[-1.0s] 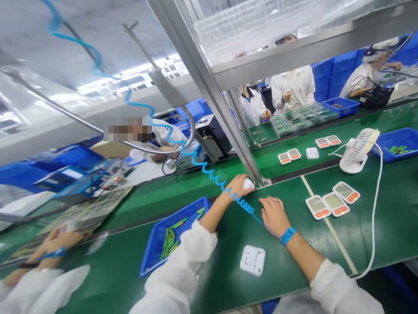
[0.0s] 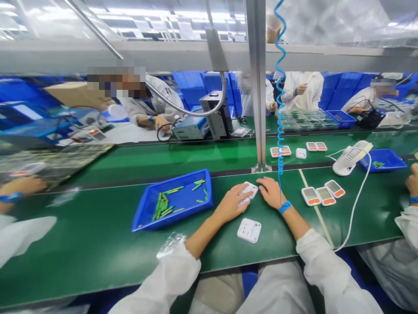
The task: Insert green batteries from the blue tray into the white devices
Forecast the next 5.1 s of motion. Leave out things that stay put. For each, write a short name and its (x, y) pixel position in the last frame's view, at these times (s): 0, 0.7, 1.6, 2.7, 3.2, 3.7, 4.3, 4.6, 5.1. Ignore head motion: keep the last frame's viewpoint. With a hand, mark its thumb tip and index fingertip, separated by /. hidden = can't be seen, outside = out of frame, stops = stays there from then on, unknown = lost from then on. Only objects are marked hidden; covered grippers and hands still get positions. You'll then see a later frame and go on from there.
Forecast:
white square device: (244, 201) (245, 214) stops
white square device: (250, 189) (245, 190) (243, 198) stops
white square device: (301, 154) (297, 152) (248, 182) (246, 183) stops
green battery: hidden hidden hidden (179, 188) (251, 181) stops
left hand: (249, 202)/(254, 193) (247, 200)/(251, 189) (249, 189)/(239, 170) unknown
right hand: (263, 186)/(256, 180) (291, 155)/(298, 148) (229, 171)/(232, 175) (172, 195)/(175, 192) (244, 183)/(250, 185) (247, 185)/(249, 186) (252, 179)/(253, 177) (252, 178)/(252, 178) (258, 189)/(248, 181)

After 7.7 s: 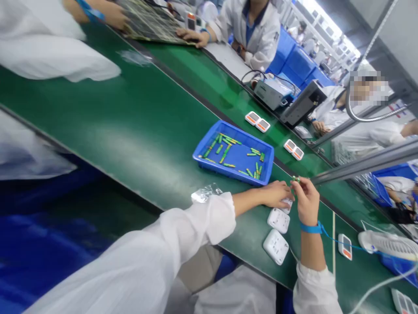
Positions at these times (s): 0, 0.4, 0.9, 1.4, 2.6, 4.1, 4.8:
green battery: (296, 179) (294, 204) (291, 201) stops
right hand: (293, 182)/(294, 181) (292, 201)/(290, 203) (296, 206)/(291, 202) (292, 206)/(287, 198) (294, 213)/(290, 204) (291, 212)/(285, 207) (299, 204)/(297, 202)

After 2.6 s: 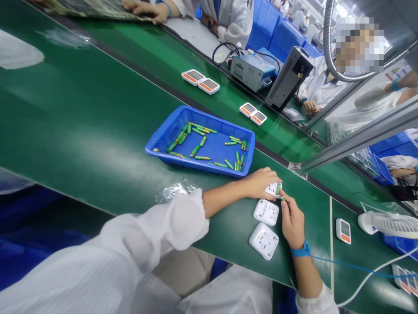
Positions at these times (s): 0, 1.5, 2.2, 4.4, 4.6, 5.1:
white square device: (266, 212) (266, 212) (266, 212) (266, 212) (266, 212) (272, 199)
white square device: (274, 189) (274, 189) (275, 191) hidden (281, 183) (281, 183)
green battery: (283, 198) (282, 197) (286, 194) (283, 184) stops
green battery: hidden hidden hidden (270, 180) (289, 202) (294, 198)
green battery: hidden hidden hidden (278, 169) (295, 192) (300, 192)
right hand: (283, 203)/(278, 193) (279, 203)/(272, 198) (288, 193)/(287, 191) (272, 175)/(276, 173) (291, 197)/(293, 192) (299, 194)/(300, 191)

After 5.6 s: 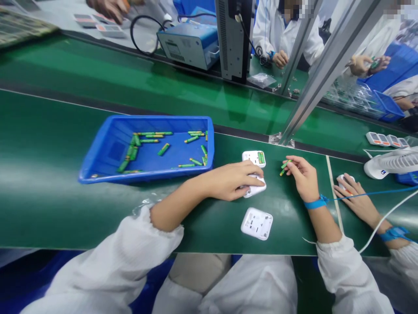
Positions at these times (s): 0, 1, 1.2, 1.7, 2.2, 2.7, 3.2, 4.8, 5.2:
white square device: (257, 223) (257, 223) (257, 223) (257, 223) (257, 223) (257, 223) (257, 223) (257, 223) (262, 195)
white square device: (255, 186) (262, 183) (261, 180) (261, 179) (263, 184) (263, 184) (265, 182) outside outside
white square device: (254, 159) (254, 159) (254, 159) (254, 159) (254, 159) (254, 159) (254, 159) (317, 183) (342, 185)
green battery: (283, 171) (273, 181) (267, 180) (267, 180) (269, 183) (269, 183) (271, 182) hidden hidden
green battery: (285, 164) (284, 172) (284, 171) (284, 171) (282, 175) (272, 180) (274, 183) hidden hidden
left hand: (246, 189)/(268, 191) (259, 194)/(260, 176) (259, 194)/(260, 177) (258, 194)/(259, 178) (258, 196)/(260, 176) (260, 195)/(259, 177) (260, 193)/(264, 176) (268, 221)/(277, 203) (267, 205)/(276, 195)
right hand: (287, 162)/(285, 158) (273, 182)/(273, 181) (269, 186)/(266, 186) (268, 191)/(261, 188) (281, 175)/(277, 175) (271, 178)/(270, 178) (272, 188)/(270, 172) (312, 185)/(311, 175) (334, 177)/(332, 168)

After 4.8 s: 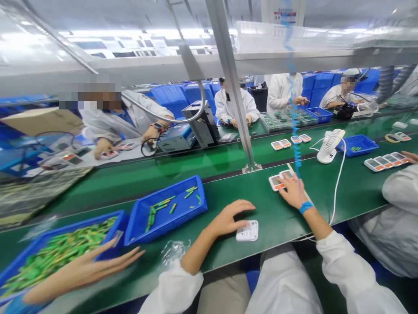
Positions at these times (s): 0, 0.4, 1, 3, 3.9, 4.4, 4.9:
white square device: (247, 230) (245, 210) (241, 200) (230, 204) (229, 208) stops
white square device: (277, 182) (300, 176) hidden (303, 177) hidden hidden hidden
blue tray full of green batteries: (59, 253) (59, 253) (59, 253) hidden (168, 206) stops
green battery: hidden hidden hidden hidden hidden (171, 197) (221, 193)
left hand: (251, 223)/(256, 209) (251, 215)/(256, 205) (248, 203)/(248, 194) unknown
right hand: (279, 186)/(277, 179) (295, 174)/(293, 168) (247, 183)/(250, 178) (229, 207)/(227, 200) (230, 203)/(226, 203) (230, 202)/(226, 202) (224, 194)/(220, 190)

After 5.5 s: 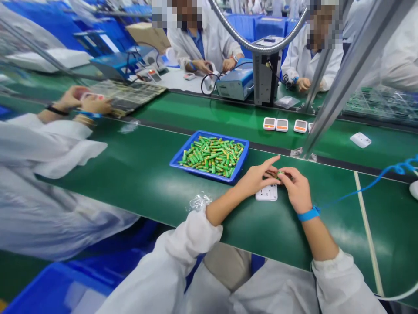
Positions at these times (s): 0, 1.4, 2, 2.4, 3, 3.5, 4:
white square device: (266, 191) (266, 189) (270, 194) (270, 192) (270, 189) (366, 202) (339, 196)
white square device: (361, 140) (361, 140) (361, 140) (361, 140) (361, 140) (361, 140) (322, 128)
green battery: (279, 174) (270, 187) (275, 193) (275, 193) (282, 189) hidden hidden
green battery: (272, 174) hidden (279, 190) (279, 193) (285, 188) hidden hidden
left hand: (277, 182)/(280, 160) (278, 205)/(283, 170) (276, 209)/(284, 177) (278, 206)/(284, 177) (280, 202)/(288, 177) (276, 187)/(283, 167) (274, 179)/(279, 161)
right hand: (280, 173)/(278, 172) (278, 199)/(268, 194) (277, 190)/(279, 190) (285, 203)/(274, 190) (275, 192)/(276, 184) (363, 206)/(363, 193) (283, 133)/(291, 119)

